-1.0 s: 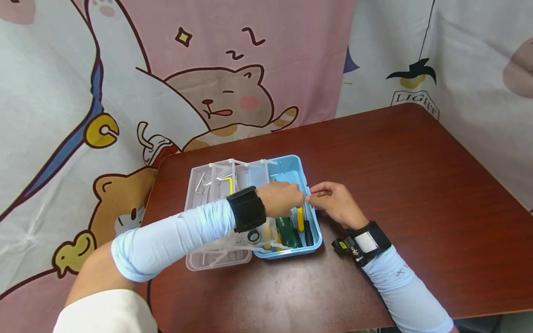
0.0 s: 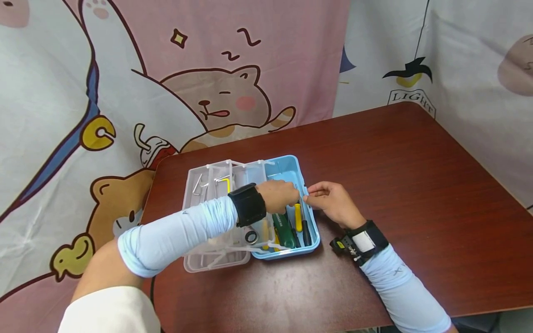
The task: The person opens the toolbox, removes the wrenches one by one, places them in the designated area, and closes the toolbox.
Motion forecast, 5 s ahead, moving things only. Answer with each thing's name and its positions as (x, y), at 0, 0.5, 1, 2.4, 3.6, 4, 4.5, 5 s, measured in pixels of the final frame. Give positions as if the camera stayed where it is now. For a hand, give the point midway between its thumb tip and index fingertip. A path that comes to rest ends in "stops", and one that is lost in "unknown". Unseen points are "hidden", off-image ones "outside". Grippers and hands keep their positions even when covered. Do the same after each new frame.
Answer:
green-handled adjustable wrench: (279, 218) (279, 218) (279, 218) (279, 218) (279, 218) (279, 218) (286, 228) (286, 228)
small yellow-handled screwdriver: hidden (296, 193) (296, 193) (296, 192) (284, 189) stops

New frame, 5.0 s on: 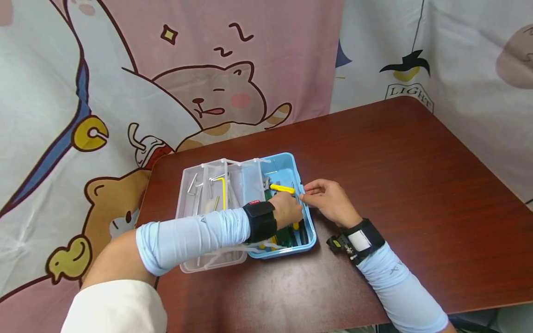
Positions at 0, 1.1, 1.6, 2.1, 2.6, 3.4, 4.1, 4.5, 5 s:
green-handled adjustable wrench: (280, 228) (283, 228) (287, 227) (289, 223) (286, 213) (270, 195) (255, 194) (241, 208) (237, 211)
small yellow-handled screwdriver: (279, 188) (280, 187) (284, 190) (295, 196) (295, 201) (287, 201) stops
left hand: (288, 218) (288, 218) (292, 216) (286, 222) (286, 214) (276, 200) (263, 188) (260, 194) (264, 195)

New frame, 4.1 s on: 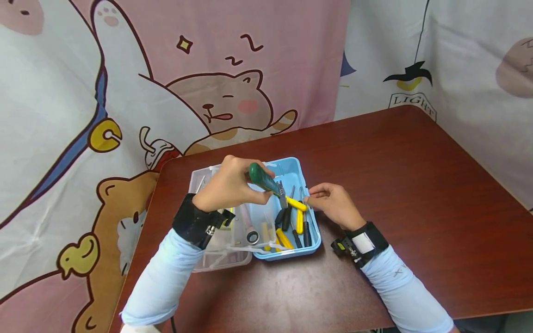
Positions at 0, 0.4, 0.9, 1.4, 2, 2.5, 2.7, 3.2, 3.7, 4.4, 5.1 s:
green-handled adjustable wrench: (271, 185) (270, 190) (272, 190) (274, 184) (279, 178) (286, 174) (288, 173) (292, 172) (297, 170) (304, 168) (313, 166)
left hand: (271, 188) (268, 193) (272, 193) (276, 187) (280, 182) (287, 178) (290, 177) (295, 175) (299, 170) (307, 169) (317, 167)
right hand: (307, 199) (307, 197) (308, 195) (308, 193) (310, 189) (310, 188) (311, 188) (312, 187) (312, 187) (314, 185) (318, 182)

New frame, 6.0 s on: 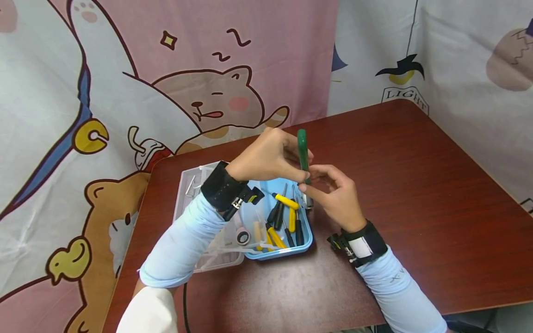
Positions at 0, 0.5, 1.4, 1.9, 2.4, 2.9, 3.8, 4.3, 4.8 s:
green-handled adjustable wrench: (305, 168) (304, 172) (306, 170) (308, 168) (308, 165) (313, 163) (328, 163) (335, 165) (340, 165)
left hand: (310, 169) (306, 171) (187, 179) (138, 209) (130, 223) (139, 226) (145, 227) stops
right hand: (305, 180) (303, 183) (304, 182) (305, 180) (308, 179) (312, 175) (330, 171) (336, 170) (343, 170)

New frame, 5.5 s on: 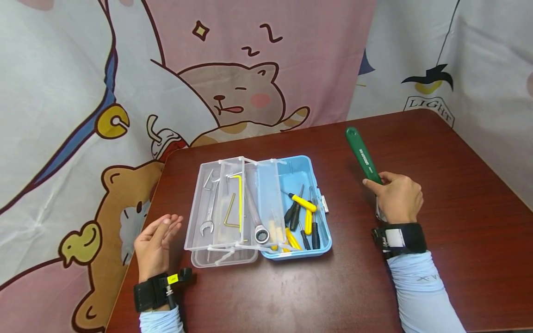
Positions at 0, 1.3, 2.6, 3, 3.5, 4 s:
green-handled adjustable wrench: (371, 173) (378, 180) (385, 188) (389, 189) stops
right hand: (374, 178) (384, 187) (393, 195) (395, 197) stops

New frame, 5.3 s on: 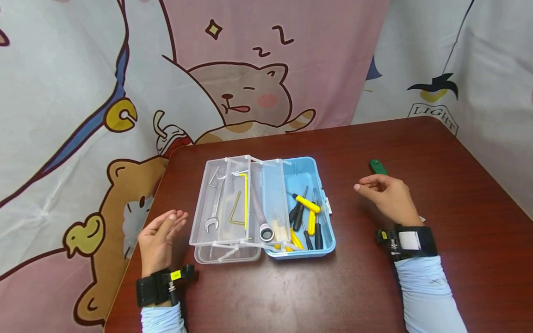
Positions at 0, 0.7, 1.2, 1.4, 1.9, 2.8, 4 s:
left hand: (171, 214) (173, 214) (175, 214) (177, 214) (188, 210) (229, 205) (258, 206)
right hand: (361, 186) (346, 191) stops

